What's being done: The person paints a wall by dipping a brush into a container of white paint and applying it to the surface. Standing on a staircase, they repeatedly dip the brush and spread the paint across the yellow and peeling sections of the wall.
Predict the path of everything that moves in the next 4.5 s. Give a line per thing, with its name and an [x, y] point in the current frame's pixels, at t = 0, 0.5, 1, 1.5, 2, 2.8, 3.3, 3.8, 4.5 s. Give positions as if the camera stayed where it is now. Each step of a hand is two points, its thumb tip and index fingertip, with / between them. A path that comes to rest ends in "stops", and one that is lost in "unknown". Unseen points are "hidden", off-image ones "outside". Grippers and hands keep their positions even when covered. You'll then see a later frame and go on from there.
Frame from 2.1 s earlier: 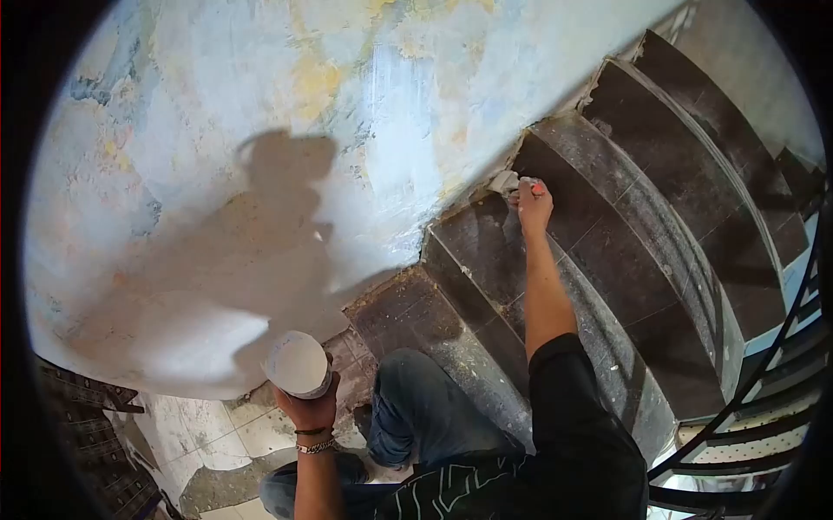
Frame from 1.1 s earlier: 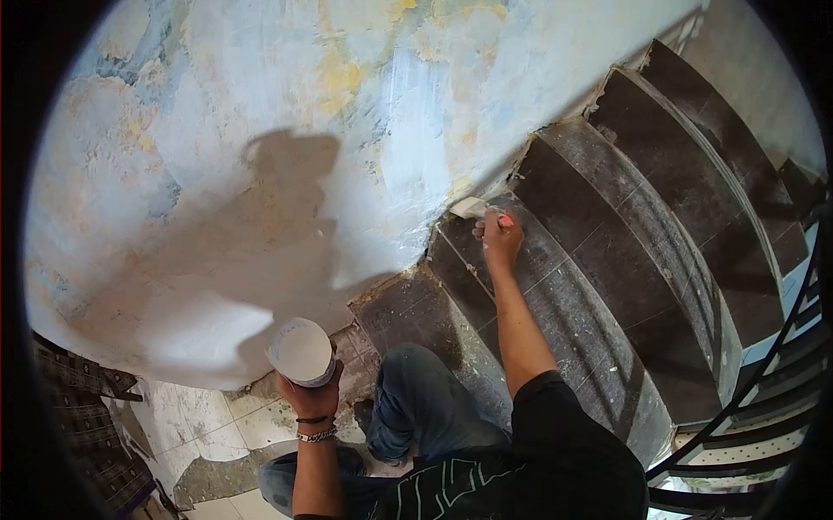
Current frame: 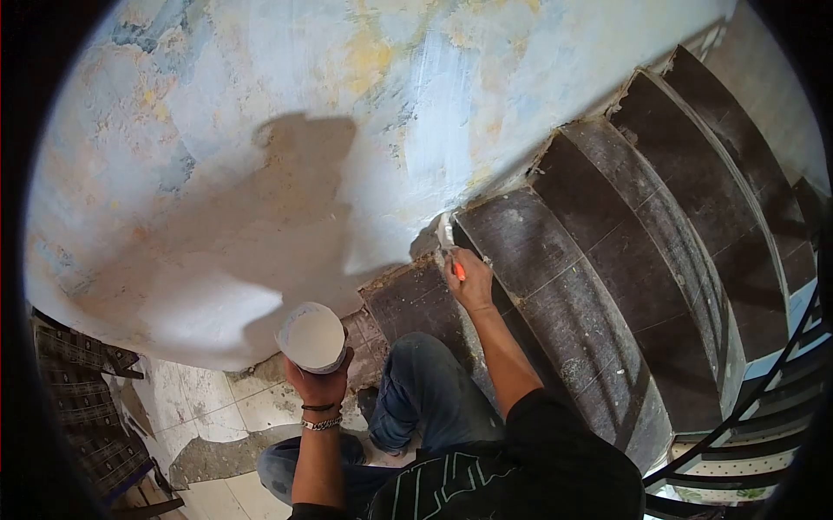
paintbrush with orange-tipped handle: [449, 247] [451, 250] [448, 251] [353, 313] [357, 310] [386, 288] [446, 285] [455, 257] [455, 253]
plastic cup of white paint: [314, 338] [315, 339] [323, 333] [334, 337] [335, 334] [331, 324] [331, 315] [319, 336] [322, 333]
left hand: [287, 347]/[310, 319] [288, 346]/[312, 321] [285, 342]/[308, 316] [297, 333]/[326, 311] [297, 332]/[325, 309] [297, 327]/[324, 304] [297, 324]/[322, 302] [292, 341]/[317, 316] [296, 339]/[321, 315]
right hand: [449, 259]/[452, 251] [453, 263]/[456, 254] [466, 263]/[466, 258] [366, 303]/[371, 297] [371, 294]/[376, 295] [418, 264]/[419, 263] [487, 297]/[477, 286] [457, 275]/[461, 266] [458, 274]/[461, 265]

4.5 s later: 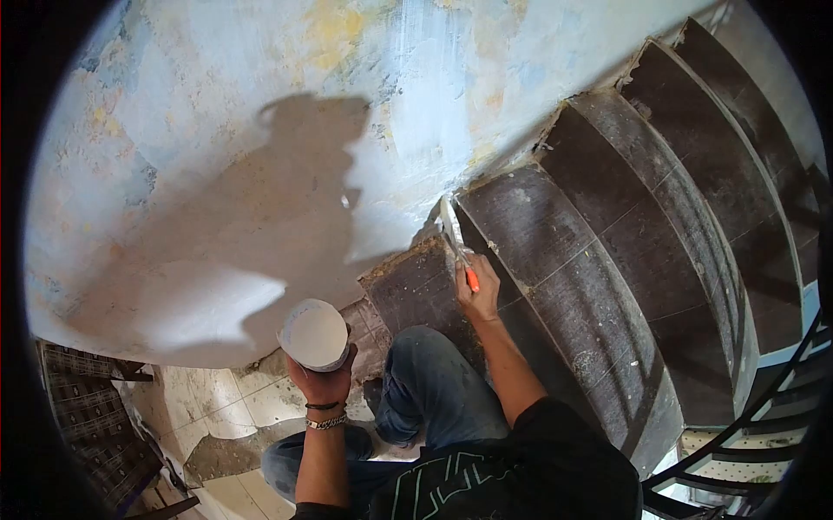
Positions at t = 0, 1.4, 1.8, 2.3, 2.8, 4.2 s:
paintbrush with orange-tipped handle: [457, 240] [513, 190] [534, 184] [534, 180] [533, 194] [457, 247]
right hand: [460, 263]/[464, 253] [528, 192]/[523, 189] [550, 192]/[542, 190] [532, 190]/[535, 184] [529, 210]/[527, 206] [478, 253]/[472, 243]

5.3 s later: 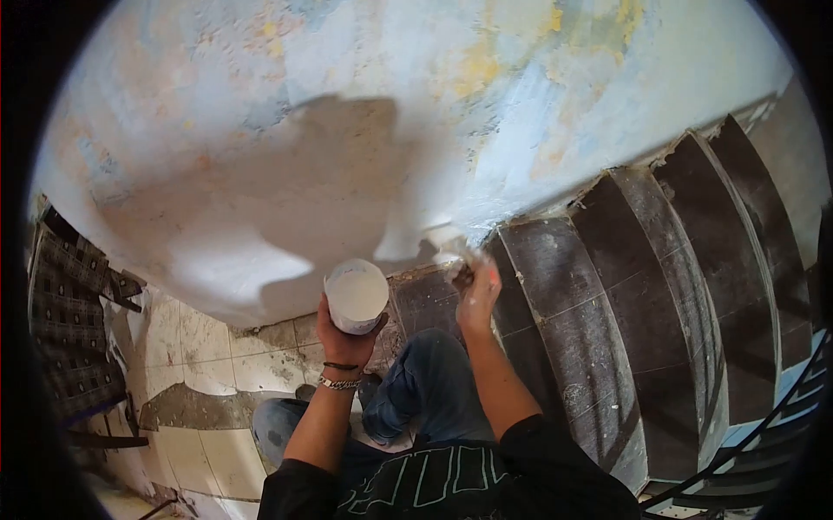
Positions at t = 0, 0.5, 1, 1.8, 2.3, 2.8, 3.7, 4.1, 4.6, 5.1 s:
paintbrush with orange-tipped handle: [462, 251] [444, 264] [446, 244] [552, 212] [537, 256] [605, 163] [678, 81] [588, 193] [642, 102] [496, 261]
left hand: [322, 298]/[348, 280] [318, 302]/[345, 286] [317, 305]/[343, 285] [323, 303]/[350, 285] [326, 300]/[352, 285] [334, 297]/[357, 282] [337, 290]/[359, 274] [340, 292]/[361, 275] [335, 290]/[358, 275] [343, 294]/[352, 271]
right hand: [478, 258]/[471, 247] [459, 279]/[456, 269] [453, 266]/[457, 250] [573, 233]/[561, 223] [550, 266]/[543, 261] [627, 171]/[616, 165] [702, 100]/[689, 92] [606, 206]/[598, 199] [668, 125]/[658, 112] [509, 260]/[503, 255]

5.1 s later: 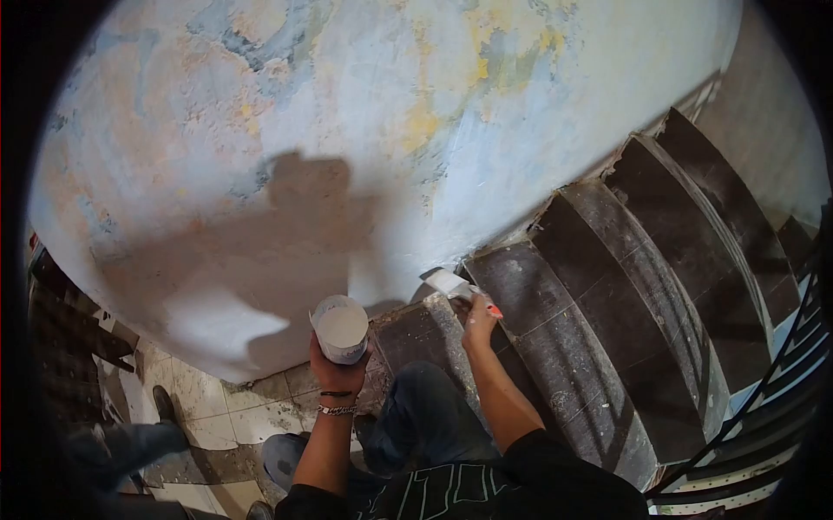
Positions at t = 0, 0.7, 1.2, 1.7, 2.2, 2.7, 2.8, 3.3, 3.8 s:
paintbrush with orange-tipped handle: [463, 291] [453, 259] [558, 113] [534, 192] [639, 37] [551, 211] [561, 198] [588, 78] [477, 215]
plastic cup of white paint: [341, 328] [337, 330] [338, 327] [341, 330] [345, 327] [342, 330] [342, 329] [346, 322] [326, 357]
left hand: [329, 336]/[334, 315] [309, 334]/[331, 317] [316, 334]/[332, 316] [330, 337]/[338, 318] [365, 343]/[338, 316] [330, 334]/[339, 317] [326, 335]/[337, 317] [329, 328]/[340, 311] [305, 366]/[322, 344]
right hand: [475, 289]/[469, 285] [468, 268]/[462, 259] [580, 120]/[571, 112] [554, 201]/[548, 193] [656, 44]/[647, 38] [568, 207]/[561, 206] [577, 193]/[572, 191] [610, 90]/[604, 83] [491, 220]/[485, 212]

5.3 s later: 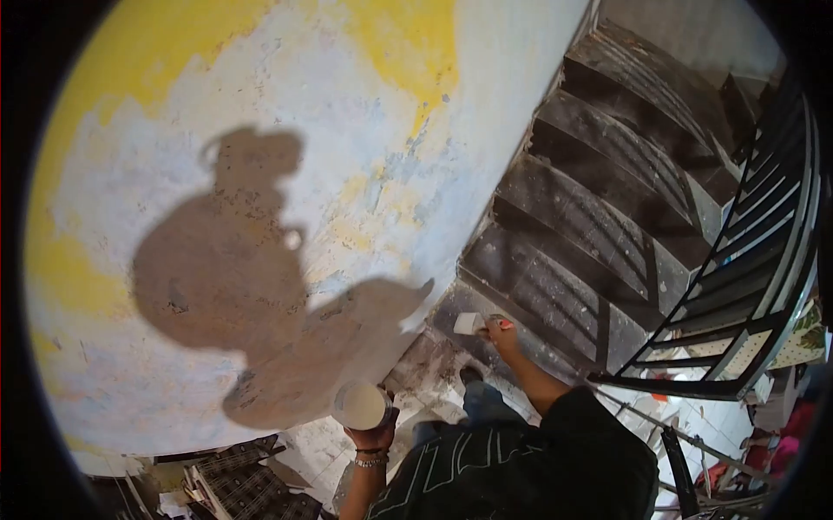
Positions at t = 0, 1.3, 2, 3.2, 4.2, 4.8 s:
paintbrush with orange-tipped handle: [482, 325] [481, 443] [420, 420] [427, 404] [420, 288] [452, 72]
plastic cup of white paint: [362, 407] [404, 416] [412, 393] [389, 367] [386, 266] [398, 234]
left hand: [357, 406]/[369, 386] [388, 393]/[413, 398] [387, 372]/[415, 372] [358, 367]/[384, 347] [351, 261]/[385, 240] [361, 241]/[396, 219]
right hand: [488, 320]/[485, 325] [502, 445]/[498, 445] [420, 419]/[429, 417] [455, 425]/[447, 400] [440, 320]/[436, 303] [463, 75]/[456, 75]

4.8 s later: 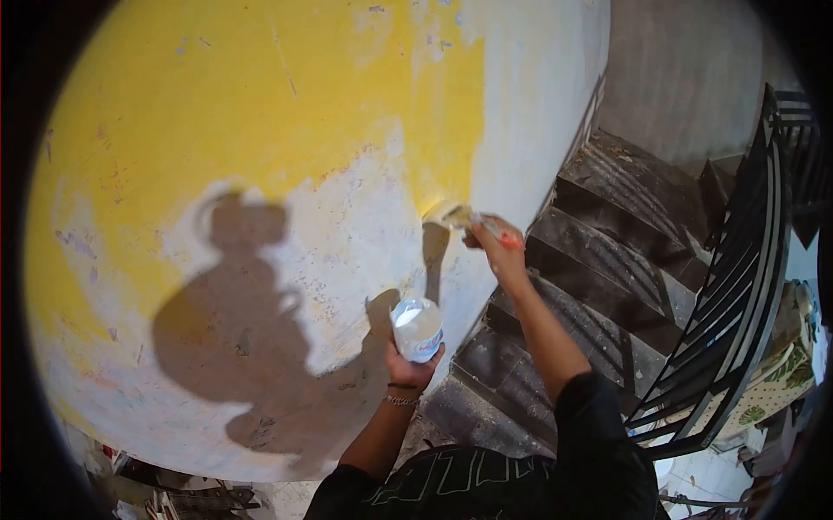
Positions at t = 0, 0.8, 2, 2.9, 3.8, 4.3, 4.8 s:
paintbrush with orange-tipped handle: [469, 221] [491, 157] [504, 188] [500, 214] [510, 96] [468, 200] [474, 313]
plastic cup of white paint: [416, 329] [338, 433] [342, 437] [359, 428] [354, 426] [364, 435] [338, 449]
left hand: [389, 331]/[416, 318] [357, 440]/[341, 418] [360, 443]/[345, 422] [386, 435]/[362, 414] [355, 431]/[356, 413] [392, 438]/[368, 422] [368, 455]/[346, 435]
right hand: [476, 225]/[471, 222] [505, 153]/[501, 158] [513, 180]/[511, 188] [512, 221]/[508, 217] [526, 100]/[520, 96] [477, 197]/[474, 201] [472, 310]/[470, 309]

